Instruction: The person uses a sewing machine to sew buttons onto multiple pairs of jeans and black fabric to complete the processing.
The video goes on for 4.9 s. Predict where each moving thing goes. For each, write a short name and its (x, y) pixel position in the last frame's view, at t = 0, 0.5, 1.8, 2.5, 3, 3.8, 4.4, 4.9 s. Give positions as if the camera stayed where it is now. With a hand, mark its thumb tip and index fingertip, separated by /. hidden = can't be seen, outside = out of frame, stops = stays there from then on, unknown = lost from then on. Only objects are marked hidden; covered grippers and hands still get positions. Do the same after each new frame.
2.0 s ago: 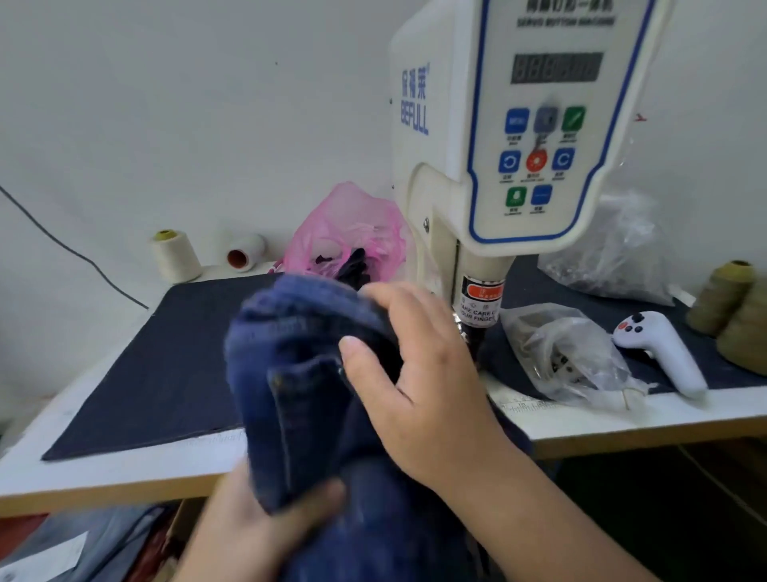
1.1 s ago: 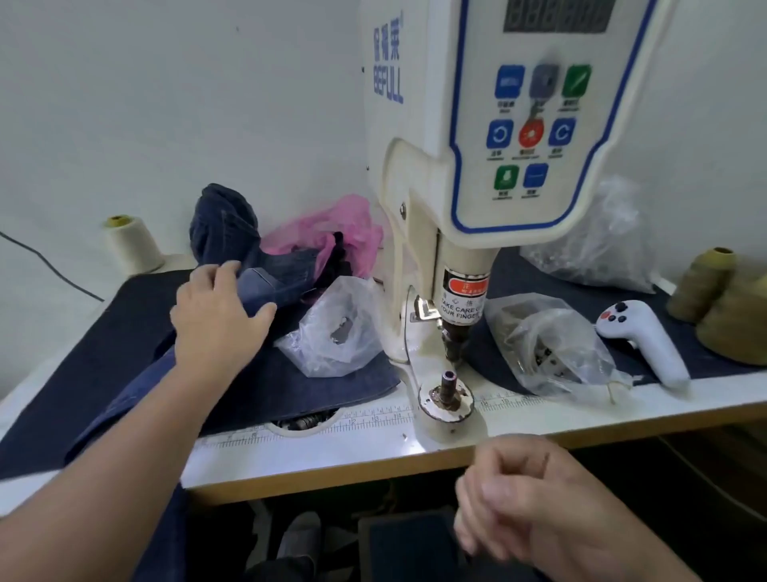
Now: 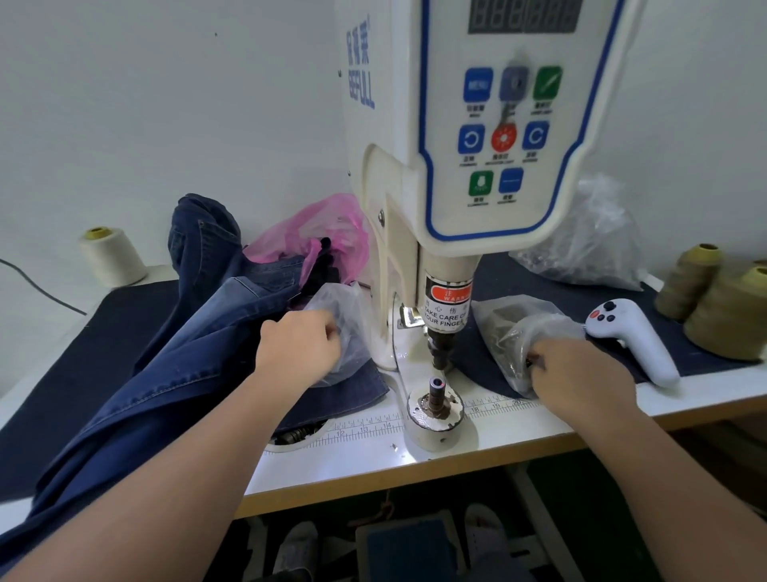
left hand: (329, 319)/(331, 328) (398, 356)/(399, 375) (412, 358)/(400, 377) (447, 389)/(449, 417) (435, 382)/(431, 396) (431, 381)/(443, 373) (432, 383)/(431, 370) (431, 386)/(435, 369)
right hand: (541, 356)/(534, 358) (532, 357)/(538, 365) (545, 347)/(546, 363) (457, 398)/(446, 397) (463, 395)/(455, 384) (494, 412)/(487, 403) (489, 418)/(484, 415) (486, 420)/(481, 418)

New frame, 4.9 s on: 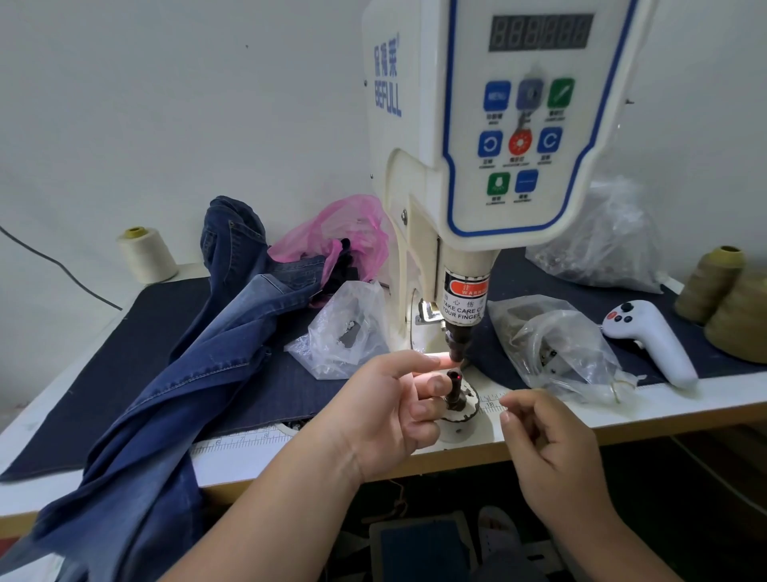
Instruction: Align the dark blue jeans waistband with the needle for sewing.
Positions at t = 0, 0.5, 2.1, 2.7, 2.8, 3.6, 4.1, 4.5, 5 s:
dark blue jeans: (212, 346) (213, 321) (304, 469) (432, 481) (453, 484) (474, 475) (449, 492) stops
left hand: (449, 376)/(452, 363) (287, 292)/(278, 277) (108, 334)/(109, 334) (353, 451)/(341, 419) (381, 460)/(370, 446) (441, 466)/(409, 468) (425, 456)/(386, 458) (433, 460)/(408, 453) (427, 452)/(402, 447)
right hand: (501, 413)/(496, 410) (502, 415)/(499, 406) (391, 476)/(365, 408) (510, 539)/(484, 430) (536, 531)/(506, 434) (544, 429)/(597, 331) (486, 398)/(472, 365) (481, 411)/(460, 411) (485, 435)/(465, 419)

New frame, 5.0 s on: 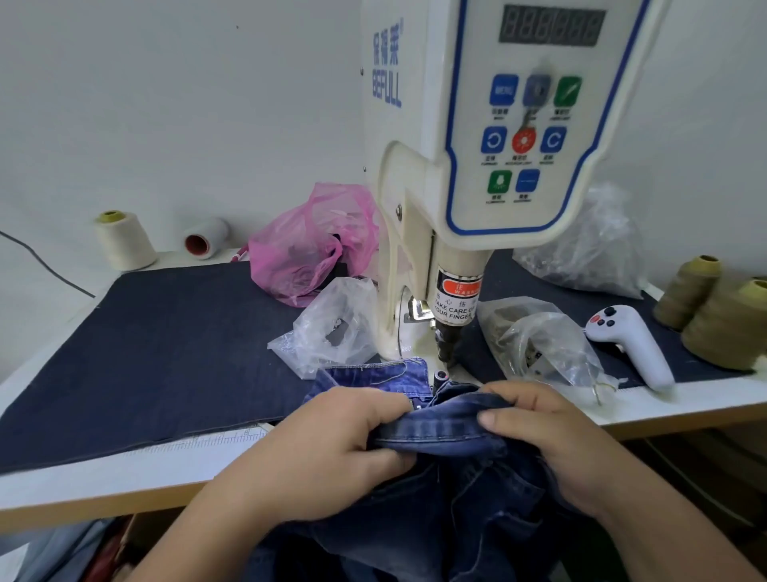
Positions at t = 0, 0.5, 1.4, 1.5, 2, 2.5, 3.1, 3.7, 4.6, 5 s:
dark blue jeans: (437, 492) (442, 488) (449, 481) (452, 483) (432, 491) (442, 465) (433, 450) (430, 463) (424, 465) (424, 466)

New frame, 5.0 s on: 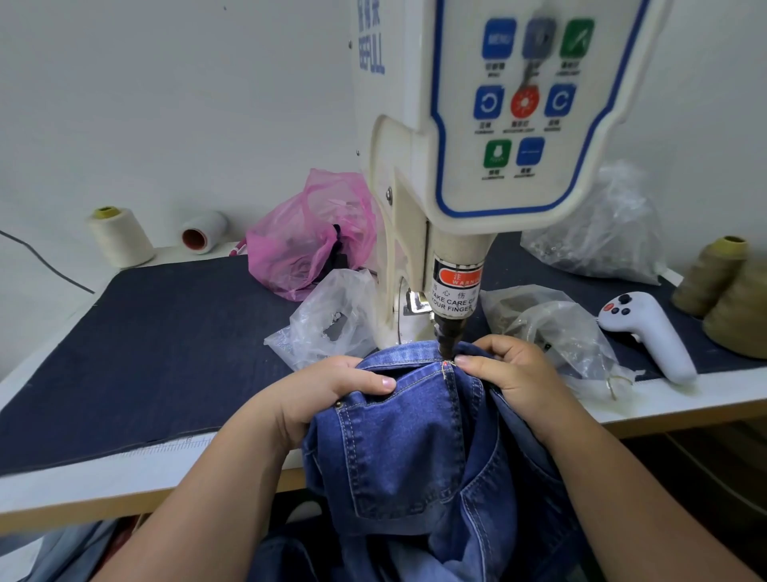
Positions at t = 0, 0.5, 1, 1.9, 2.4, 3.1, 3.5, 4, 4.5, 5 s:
left hand: (393, 392)/(400, 392) (391, 392)/(400, 392) (393, 391)/(404, 391) (397, 394)/(402, 390) (397, 393)/(402, 389) (393, 374)/(406, 388) (391, 385)/(407, 387) stops

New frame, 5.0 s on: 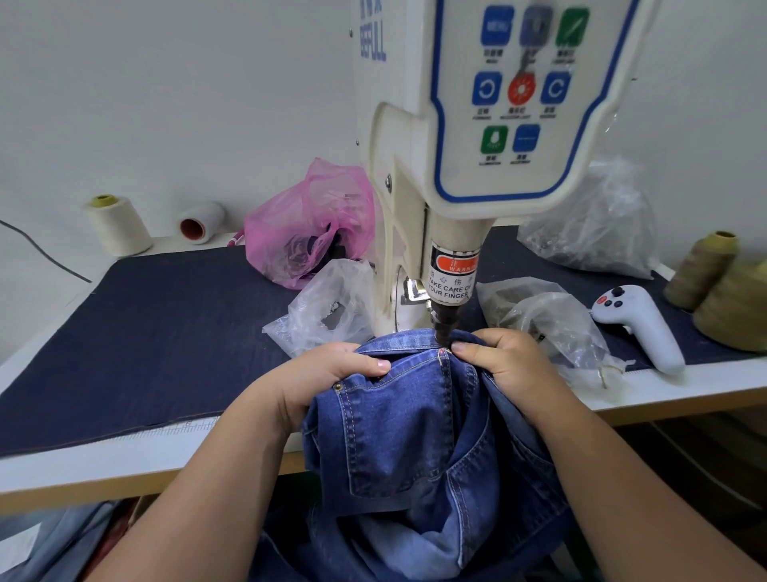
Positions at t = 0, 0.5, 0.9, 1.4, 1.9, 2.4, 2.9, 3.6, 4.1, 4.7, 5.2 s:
dark blue jeans: (423, 454) (423, 453) (424, 454) (426, 447) (421, 451) (429, 474) (334, 499) (172, 502) (172, 273) (79, 275) (181, 312)
left hand: (388, 373)/(395, 376) (385, 374)/(393, 377) (387, 374)/(392, 376) (388, 372)/(394, 383) (396, 353)/(407, 370) (399, 381)/(410, 386) (268, 411)/(313, 371) (292, 467)/(252, 379) (176, 319)/(103, 213) (119, 233)/(101, 217) (240, 307)/(180, 277)
right hand: (451, 346)/(444, 347) (449, 347)/(444, 348) (451, 346)/(446, 348) (452, 349)/(446, 351) (464, 356)/(463, 354) (475, 360)/(449, 352) (434, 492)/(414, 467) (244, 295)/(246, 298) (175, 392)/(193, 385) (94, 415)/(128, 295) (326, 429)/(308, 406)

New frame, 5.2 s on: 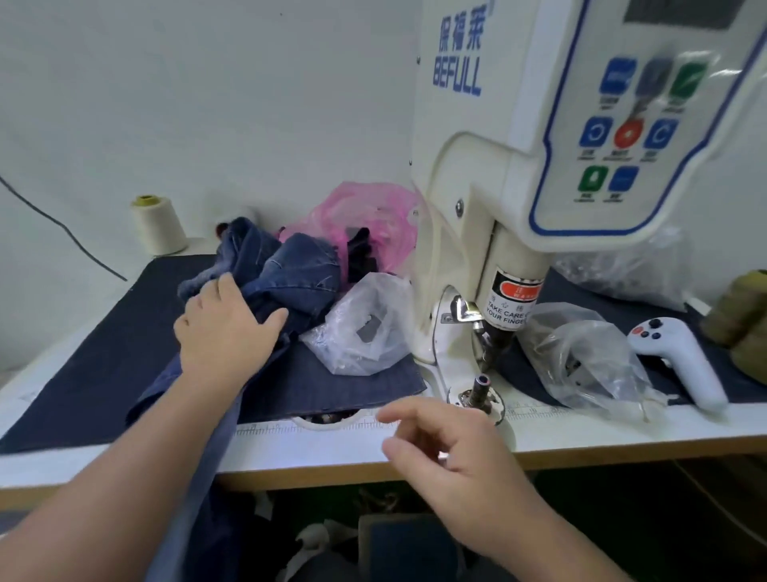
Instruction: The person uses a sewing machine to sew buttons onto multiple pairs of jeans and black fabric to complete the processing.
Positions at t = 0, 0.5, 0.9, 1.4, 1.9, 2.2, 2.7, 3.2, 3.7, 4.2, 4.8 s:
dark blue jeans: (234, 318) (258, 328) stops
left hand: (279, 314)/(223, 281) (371, 325)/(371, 337) (357, 336)/(350, 343) (354, 338)/(358, 339) (379, 311)/(385, 306) (432, 319)/(436, 330) (470, 370)/(472, 344) (470, 372)/(467, 346) (473, 371)/(475, 346) (471, 375)/(475, 366) (469, 379)/(485, 382)
right hand: (381, 446)/(364, 422) (560, 366)/(563, 386) (567, 363)/(564, 383) (565, 363)/(562, 382) stops

